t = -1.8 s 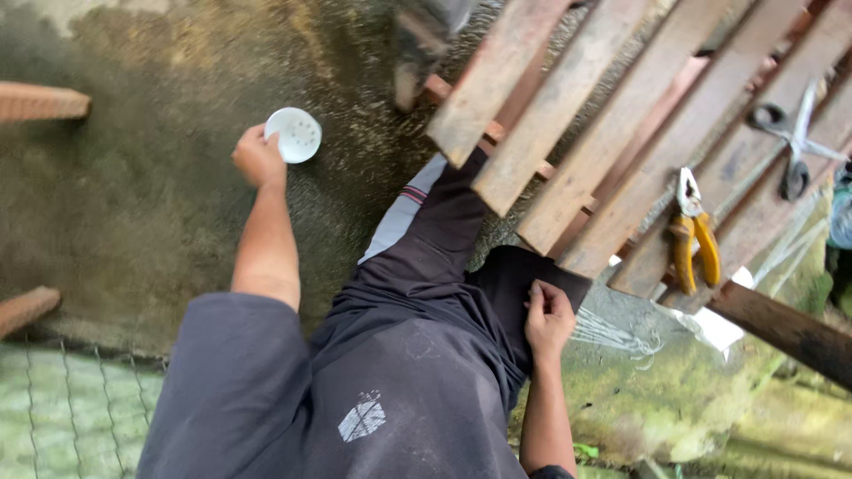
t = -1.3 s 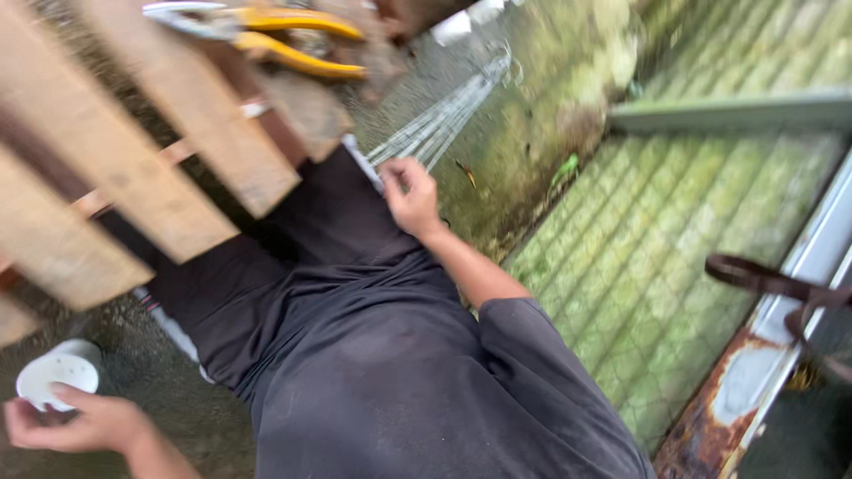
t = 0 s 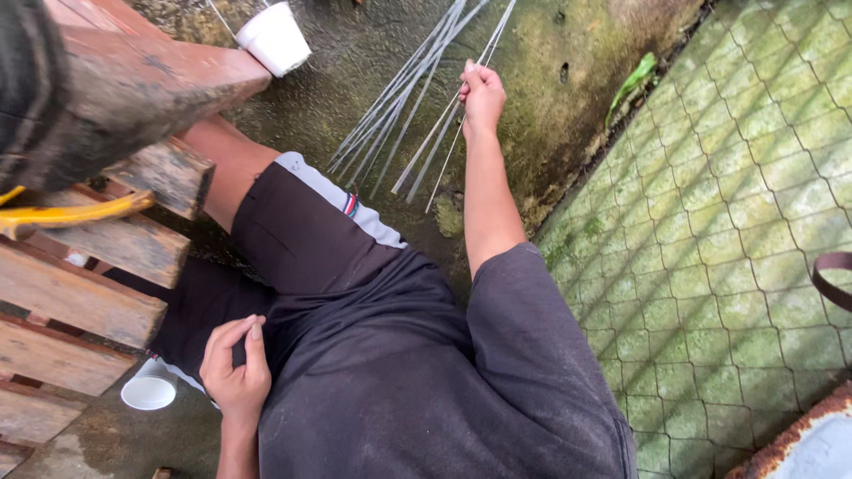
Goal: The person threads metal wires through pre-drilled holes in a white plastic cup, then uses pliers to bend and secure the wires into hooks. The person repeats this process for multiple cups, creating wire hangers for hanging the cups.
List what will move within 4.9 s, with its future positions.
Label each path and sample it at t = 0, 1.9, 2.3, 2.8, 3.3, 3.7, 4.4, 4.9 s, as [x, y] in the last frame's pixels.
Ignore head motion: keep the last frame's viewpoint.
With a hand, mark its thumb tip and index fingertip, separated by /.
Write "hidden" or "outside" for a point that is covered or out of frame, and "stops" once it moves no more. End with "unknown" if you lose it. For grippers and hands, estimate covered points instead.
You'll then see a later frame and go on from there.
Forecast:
three-strand metal wire hanger: [469, 90] hidden [666, 44] [684, 1] outside [513, 21] outside outside
left hand: [255, 322]/[252, 316] [274, 301]/[269, 294] [277, 298]/[274, 291] [284, 298]/[279, 290] [286, 300]/[282, 292] [311, 282]/[306, 271] unknown

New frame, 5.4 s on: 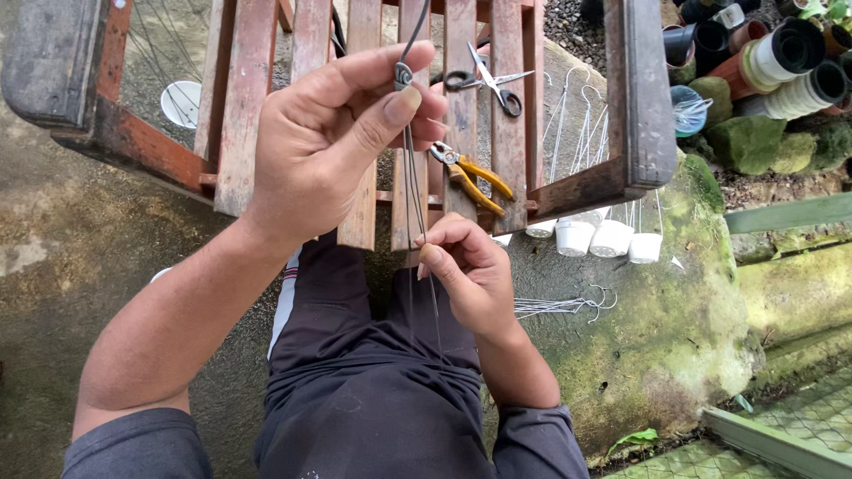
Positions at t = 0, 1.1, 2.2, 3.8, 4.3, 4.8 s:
three-strand metal wire hanger: [413, 180] [384, 166] [344, 152] [362, 154] [351, 194] [395, 204]
left hand: [398, 112]/[414, 71] [385, 101]/[379, 74] [372, 95]/[367, 80] [323, 56]/[352, 71] unknown
right hand: [430, 251]/[426, 242] [393, 240]/[404, 227] [421, 250]/[437, 225] [383, 249]/[370, 225] [404, 340]/[386, 326] [409, 306]/[394, 298]

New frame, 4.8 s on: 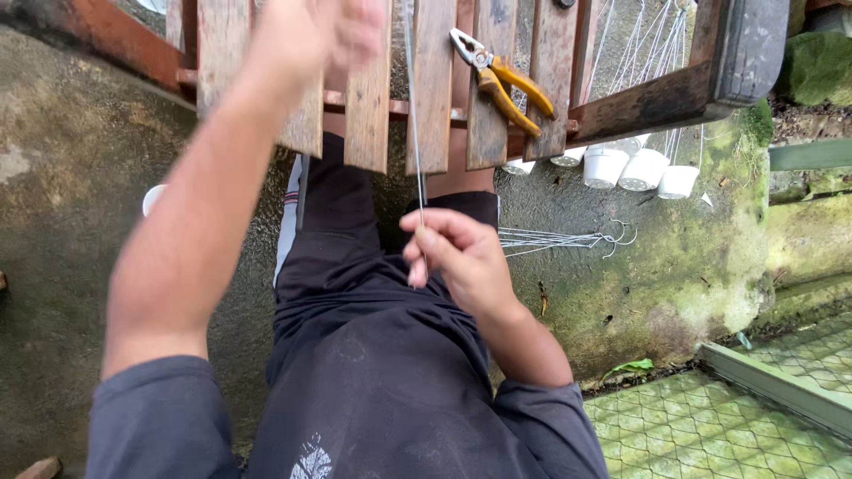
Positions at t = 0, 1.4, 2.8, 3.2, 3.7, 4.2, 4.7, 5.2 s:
three-strand metal wire hanger: [414, 113] [400, 67] [408, 96] stops
yellow-handled pliers: [501, 79] [501, 79] [476, 202] [474, 193] [472, 192] [470, 193] [473, 196] [469, 201]
right hand: [428, 234]/[410, 224] [431, 130]/[422, 119] [493, 210]/[487, 207] [497, 198]/[470, 187] [493, 194]/[472, 185] [490, 196]/[476, 186] [497, 200]/[484, 191] [472, 198]/[483, 192]

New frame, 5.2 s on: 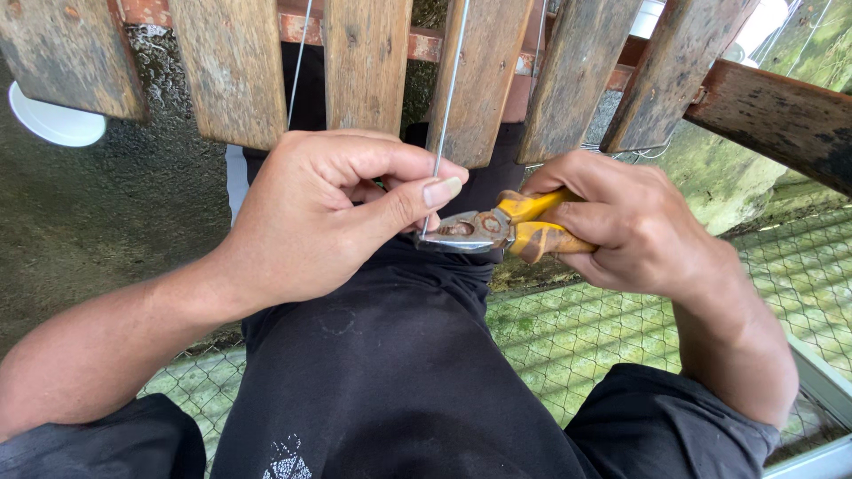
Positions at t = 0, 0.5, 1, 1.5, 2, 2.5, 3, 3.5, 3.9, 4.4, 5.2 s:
three-strand metal wire hanger: [451, 93] [454, 100] [438, 105] [436, 104] [436, 105] [428, 112] [426, 108] [422, 117] [382, 167] [282, 221] [331, 95]
yellow-handled pliers: [513, 229] [517, 227] [518, 230] [489, 241] [494, 244] [487, 243] [476, 234] [481, 244] [618, 132] [632, 27] [660, 41]
left hand: [443, 191]/[460, 178] [447, 198]/[460, 183] [434, 195]/[454, 183] [426, 198]/[445, 182] [425, 206]/[442, 195] [416, 210]/[428, 208] [410, 206]/[414, 208] [412, 216]/[422, 205] [347, 284]/[376, 259] [290, 359]/[318, 325] [311, 162]/[330, 148]
right hand: [521, 241]/[536, 223] [554, 210]/[567, 205] [534, 225]/[546, 211] [517, 283]/[504, 284] [530, 275]/[500, 275] [516, 298]/[486, 273] [492, 273]/[494, 254] [498, 287]/[492, 266] [586, 180]/[611, 174] [601, 76]/[656, 63] [557, 179]/[526, 139]

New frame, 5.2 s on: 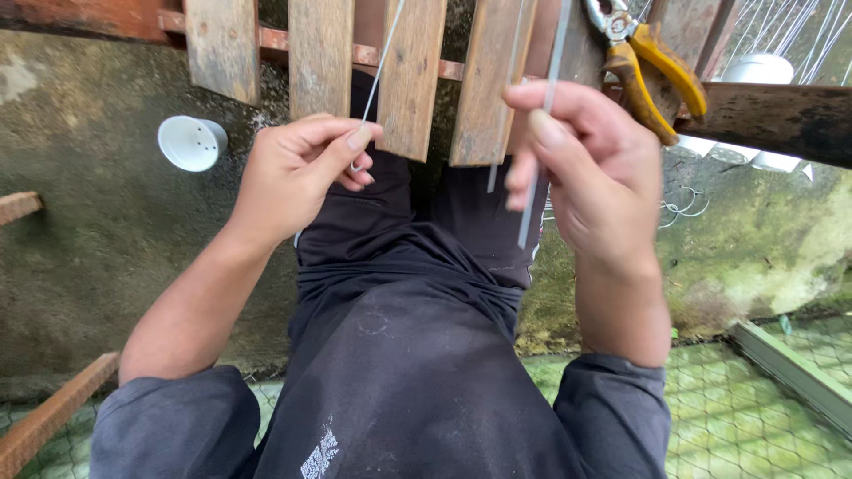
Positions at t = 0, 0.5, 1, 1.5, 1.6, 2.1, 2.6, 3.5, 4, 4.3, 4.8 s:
three-strand metal wire hanger: [378, 73] [476, 62] [474, 86] [471, 103] [471, 110] [469, 116] [469, 128] [468, 127] [468, 126] [469, 124] [462, 121]
yellow-handled pliers: [636, 60] [636, 60] [636, 60] [643, 54] [641, 65] [567, 256] [528, 237] [527, 236] [527, 236] [528, 238] [517, 229]
left hand: [359, 137]/[375, 133] [386, 152]/[387, 133] [448, 197]/[464, 195] [451, 193]/[470, 195] [452, 194]/[469, 197] [456, 189]/[468, 194] [455, 190]/[468, 192] [454, 193]/[467, 194] [455, 193]/[466, 194] [455, 191]/[465, 193] [452, 189]/[456, 193]
right hand: [546, 130]/[523, 105] [466, 123]/[448, 100] [473, 128]/[463, 109] [619, 96]/[685, 27] [625, 104]/[681, 35] [573, 275]/[575, 260] [543, 262]/[527, 231] [543, 258]/[537, 234] [552, 255]/[545, 238] [550, 258]/[553, 239] [519, 239]/[560, 231]

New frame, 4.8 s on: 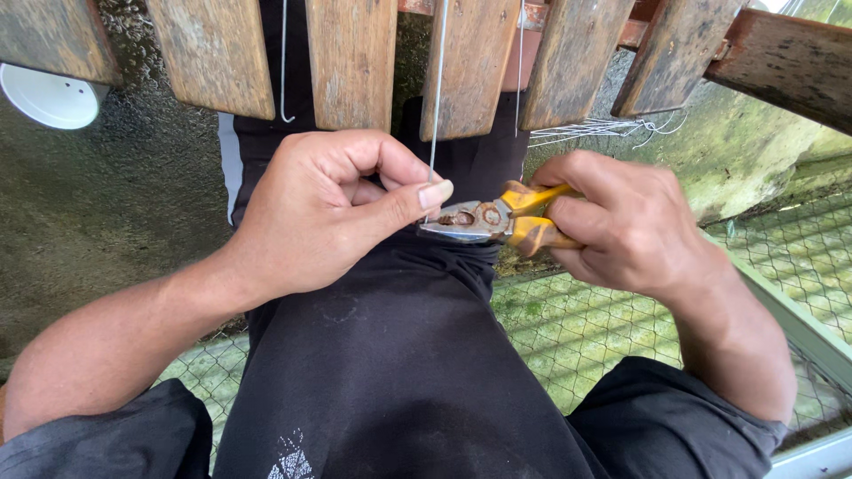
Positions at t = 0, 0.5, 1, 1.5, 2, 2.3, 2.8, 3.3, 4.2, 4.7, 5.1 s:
three-strand metal wire hanger: [438, 90] [434, 83] [417, 86] [416, 87] [415, 75] [418, 69] [417, 68] [410, 62] [385, 70] [351, 119] [345, 131]
yellow-handled pliers: [510, 218] [508, 205] [509, 204] [497, 240] [487, 230] [486, 227] [485, 228] [473, 218] [492, 208] [686, 11] [664, 21]
left hand: [432, 195]/[436, 194] [426, 175]/[435, 171] [411, 175]/[421, 157] [407, 190]/[413, 170] [387, 198]/[403, 177] [388, 200]/[403, 179] [389, 197]/[401, 182] [386, 182]/[387, 180] [374, 178]/[384, 165] [334, 242]/[350, 225] [317, 254]/[338, 239]
right hand: [513, 231]/[562, 218] [550, 187]/[564, 187] [514, 225]/[531, 204] [534, 277]/[520, 283] [529, 261]/[506, 274] [530, 257]/[509, 272] [521, 254]/[511, 273] [496, 261]/[488, 258] [513, 248]/[525, 242] [649, 60]/[703, 46] [633, 42]/[687, 5]

